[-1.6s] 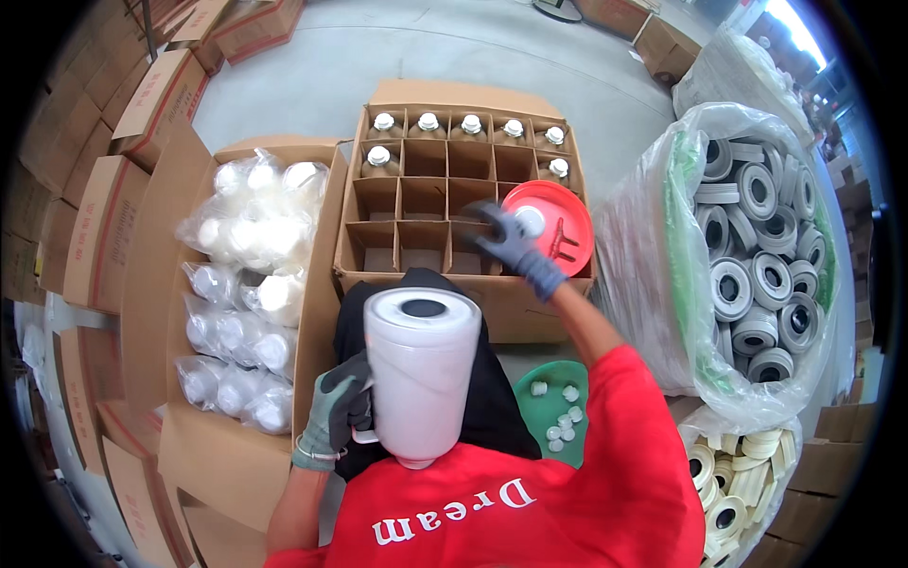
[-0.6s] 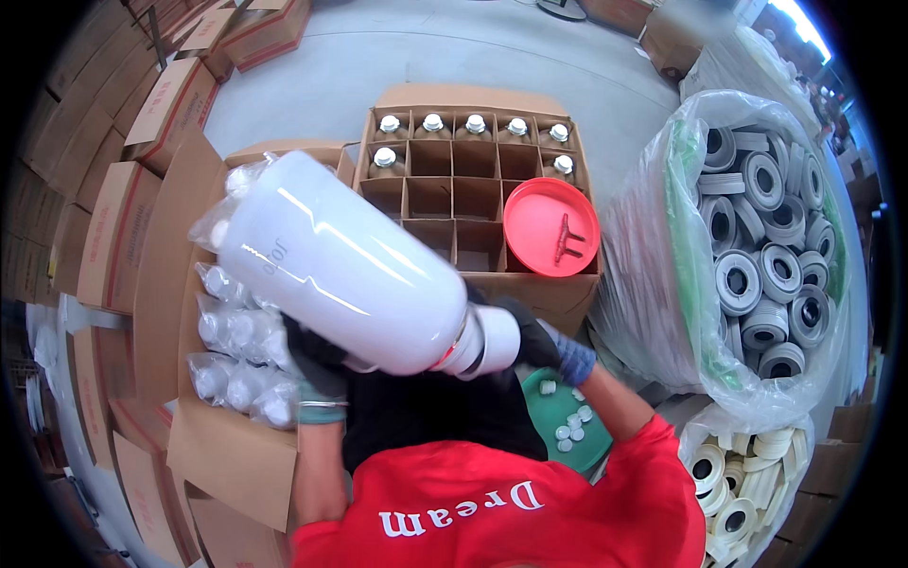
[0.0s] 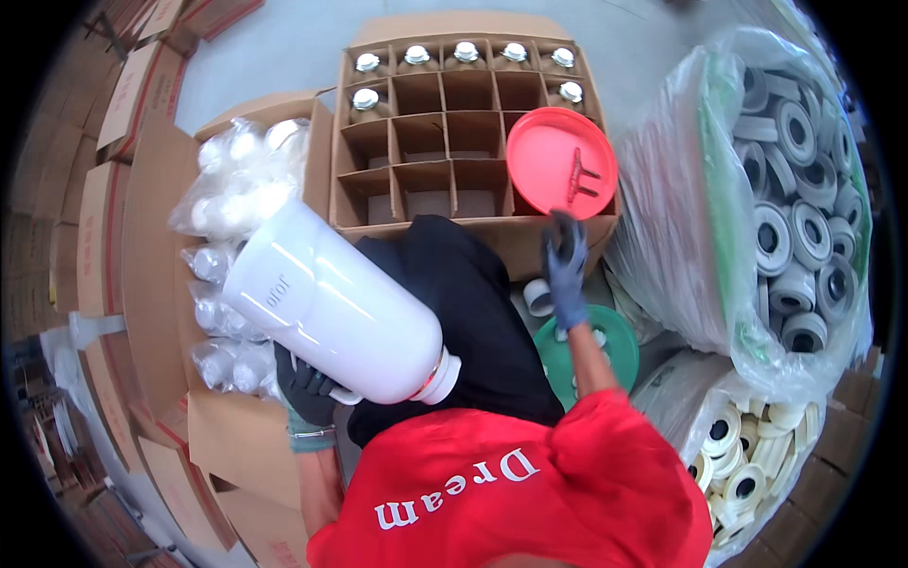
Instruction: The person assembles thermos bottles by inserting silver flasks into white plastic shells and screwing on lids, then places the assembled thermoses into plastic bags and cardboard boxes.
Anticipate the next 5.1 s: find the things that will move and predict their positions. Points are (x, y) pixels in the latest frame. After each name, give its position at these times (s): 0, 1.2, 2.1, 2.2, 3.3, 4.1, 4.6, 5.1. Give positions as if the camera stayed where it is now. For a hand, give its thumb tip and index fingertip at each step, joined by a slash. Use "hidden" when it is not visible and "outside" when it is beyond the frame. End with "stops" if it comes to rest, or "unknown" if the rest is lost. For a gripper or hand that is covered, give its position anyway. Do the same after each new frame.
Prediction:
white thermos bottle: (338, 305) (460, 356) (317, 324) (327, 312) (438, 377) (426, 370) stops
white cup lid: (539, 297) hidden (513, 285) (513, 286) (406, 317) (388, 306) stops
red-handled pronged wrench: (579, 177) (504, 283) hidden hidden (581, 159) stops
clear plastic bag: (210, 263) (210, 263) (210, 263) (210, 263) (199, 261) (193, 195) (289, 207) (393, 352)
left hand: (278, 347)/(289, 348) (442, 423)/(406, 364) (295, 363)/(314, 378) (302, 359)/(323, 379) (237, 249)/(232, 250) (133, 171)/(166, 122) (294, 208)/(298, 193) (379, 440)/(389, 412)
right hand: (543, 234)/(556, 217) (510, 286)/(511, 262) (515, 302)/(524, 272) (530, 296)/(529, 259) (424, 339)/(392, 306) (269, 249)/(252, 200) (363, 181)/(361, 152) (496, 380)/(483, 360)

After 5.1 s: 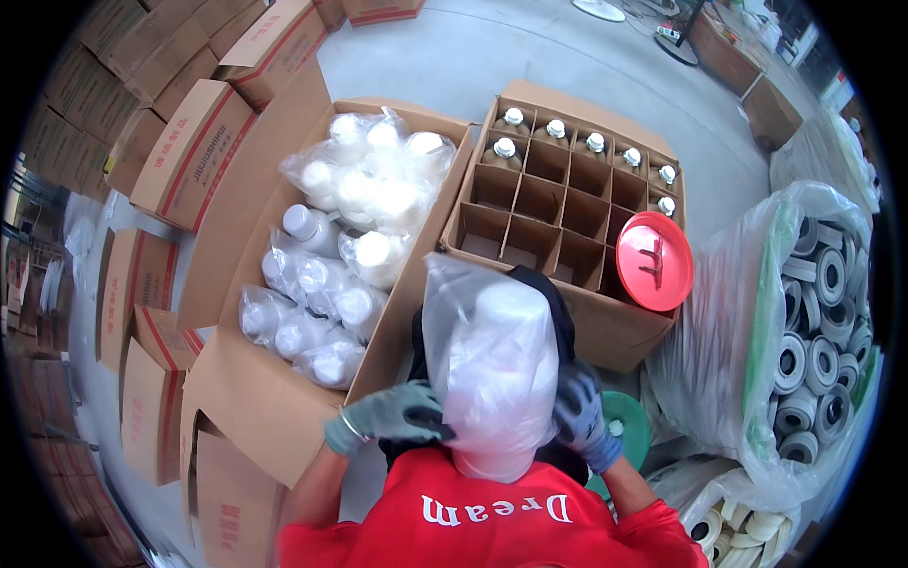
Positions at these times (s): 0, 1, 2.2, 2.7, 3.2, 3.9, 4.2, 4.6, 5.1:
white thermos bottle: (497, 390) (508, 411) (504, 388) (326, 308) (350, 237) (326, 250) (336, 238) stops
white cup lid: (508, 315) hidden (516, 303) (231, 308) (342, 230) (335, 231) stops
clear plastic bag: (491, 362) (539, 349) (505, 381) (317, 317) (351, 238) (326, 251) (337, 240) stops
white thermos bottle: (314, 231) (314, 231) (314, 231) (314, 231) (314, 231) (311, 242) (267, 193) (401, 201) (498, 322)
white cup lid: (299, 220) (299, 220) (299, 220) (299, 220) (299, 220) (300, 236) (262, 176) (525, 209) (648, 279)
left hand: (434, 443)/(454, 419) (439, 367)/(465, 341) (419, 411)/(419, 365) (299, 359)/(307, 343) (371, 260)/(365, 265) (362, 257)/(332, 238) (301, 263)/(305, 253) (322, 224)/(330, 216) (426, 235)/(453, 257)
right hand: (549, 419)/(548, 396) (554, 416)/(564, 379) (533, 474)/(531, 458) (433, 308)/(413, 279) (326, 184)/(326, 177) (323, 232)/(331, 222) (309, 199)/(313, 190) (530, 237)/(553, 175) (635, 291)/(653, 260)

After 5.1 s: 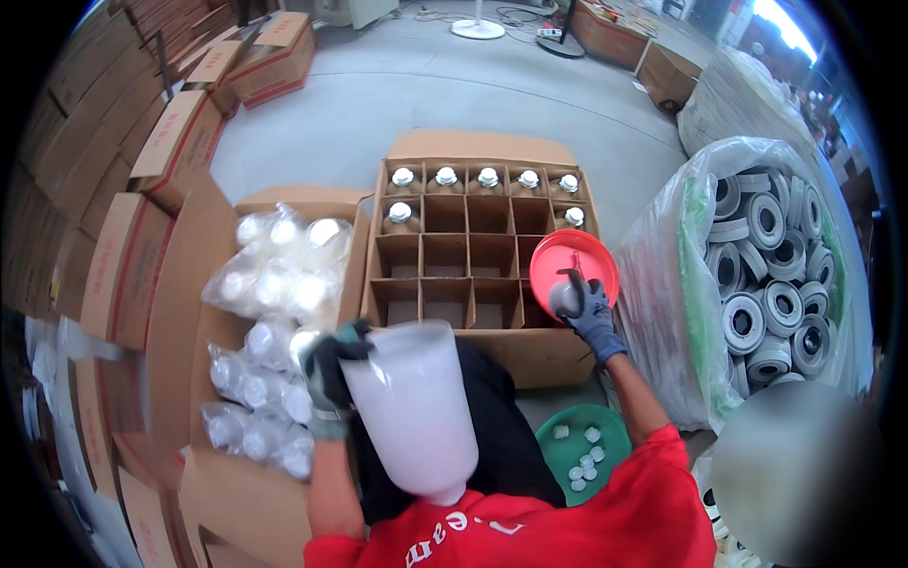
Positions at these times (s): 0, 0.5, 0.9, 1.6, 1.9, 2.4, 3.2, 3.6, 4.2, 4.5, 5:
white thermos bottle: (411, 409) (405, 426) (424, 426) (434, 458) (402, 489) (380, 471) (409, 361) (410, 377) (464, 437) (460, 446) (444, 451)
white cup lid: (566, 297) (584, 301) stops
silver glass flask: (572, 220) (573, 229) (551, 179) (375, 374) (323, 467) (422, 449) (448, 321) (480, 336) (460, 372) (451, 389) (435, 416)
grey screw-on thermos base: (743, 322) (743, 322) (743, 322) (743, 322) (743, 322) (743, 322) (743, 322) (743, 322) (743, 322) (735, 317) (722, 244)
left hand: (321, 351)/(354, 360) (331, 388)/(361, 405) (370, 358)/(386, 356) (348, 353)/(332, 294) (342, 476)/(320, 441) (386, 467)/(375, 429) (431, 384)/(410, 351) (380, 383)/(360, 347) (432, 455)/(452, 393) (428, 442)/(447, 393) (450, 338)/(448, 281)
right hand: (556, 313)/(566, 277) (556, 227)/(567, 212) (572, 186)/(582, 164) (487, 366)/(474, 340) (493, 517)/(490, 469) (446, 517)/(397, 441) (400, 371)/(412, 273) (452, 404)/(443, 289) (608, 405)/(628, 366) (721, 347)/(728, 311) (723, 279)/(727, 250)

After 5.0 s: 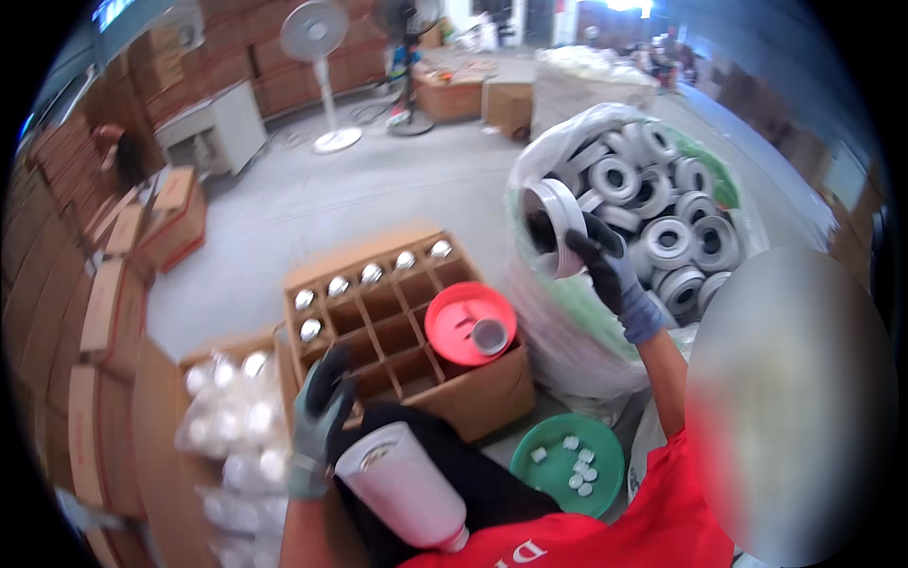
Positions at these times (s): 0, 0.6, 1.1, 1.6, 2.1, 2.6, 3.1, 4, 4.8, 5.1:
white thermos bottle: (402, 487) (402, 487) (402, 487) (402, 487) (402, 487) (402, 487) (403, 497) (441, 469) (410, 445) (387, 442)
grey screw-on thermos base: (553, 227) (303, 375) (338, 371) (318, 378) (306, 385) (342, 401) (377, 451) (504, 428) (475, 400) (445, 400)
left hand: (360, 391)/(345, 351) (313, 389)/(288, 375) (357, 416)/(310, 366) (340, 422)/(298, 377) (282, 411)/(310, 392) (353, 445)/(323, 396) (381, 478)/(372, 441) (407, 477)/(400, 456) (373, 450)/(364, 428) (361, 459)/(355, 443)
right hand: (571, 252)/(569, 228) (358, 390)/(332, 358) (335, 346)/(316, 366) (322, 366)/(315, 366) (345, 405)/(310, 373) (367, 382)/(359, 393) (388, 434)/(376, 428) (477, 421)/(459, 421) (461, 375)/(439, 357) (424, 388)/(406, 371)

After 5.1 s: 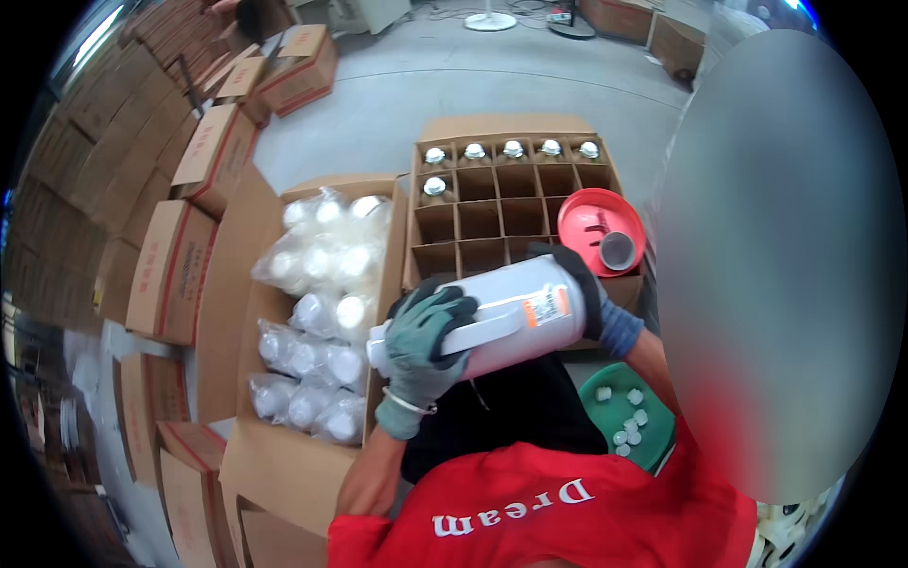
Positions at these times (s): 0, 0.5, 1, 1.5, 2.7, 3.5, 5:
red-handled pronged wrench: (597, 227) (597, 227) (597, 227) (597, 227) (597, 227) (597, 227) (577, 286)
white thermos bottle: (497, 319) (510, 308) (514, 337) (515, 344) (422, 267) (413, 305) (511, 378)
white cup lid: (617, 250) (617, 250) (617, 250) (617, 250) (556, 258) hidden hidden
grey screw-on thermos base: (570, 295) (579, 277) (573, 301) (561, 284) (344, 269) (327, 322) (555, 331)
left hand: (460, 331)/(462, 311) (456, 325)/(462, 304) (442, 330)/(444, 324) (442, 342)/(451, 334) (406, 304)/(413, 327) (379, 326)/(374, 307) (498, 374)/(499, 357)
right hand: (550, 276)/(535, 253) (577, 269)/(555, 243) (579, 331)/(540, 254) (575, 305)/(548, 245) (550, 300)/(571, 252) (509, 260)/(482, 254) (579, 298)/(573, 287)

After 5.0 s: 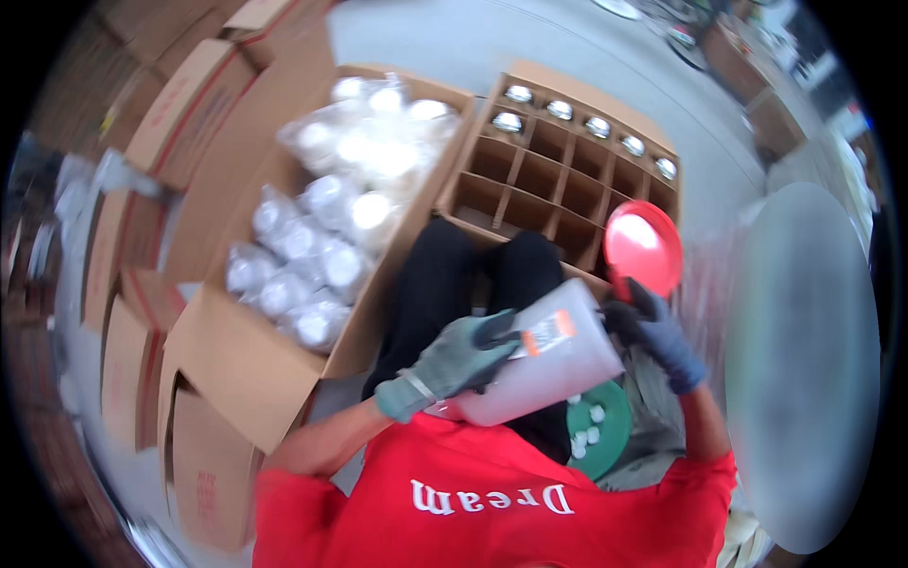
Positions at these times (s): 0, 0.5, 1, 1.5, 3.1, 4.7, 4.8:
red-handled pronged wrench: (621, 288) (648, 243) (619, 341) (618, 336) (712, 357) hidden hidden
white thermos bottle: (532, 355) (495, 348) (487, 292) (489, 272) (515, 236) (474, 357) (474, 357)
white cup lid: hidden (430, 230) hidden hidden hidden (490, 271) (490, 271)
grey screw-on thermos base: (596, 327) (530, 434) (560, 319) (560, 286) (555, 250) hidden hidden
clear plastic bag: (343, 266) (343, 266) (343, 266) (343, 266) hidden (338, 175) (345, 174)
left hand: (522, 346)/(525, 325) (502, 321)/(524, 292) (469, 203)/(479, 197) (469, 189)/(480, 189) (459, 196)/(482, 166) (303, 139)/(322, 141) (332, 131)/(358, 131)
right hand: (624, 304)/(620, 288) (654, 244)/(647, 238) (623, 343)/(612, 342) (622, 339)/(614, 324) (660, 348)/(659, 347) (412, 197)/(404, 190) (396, 186)/(391, 185)

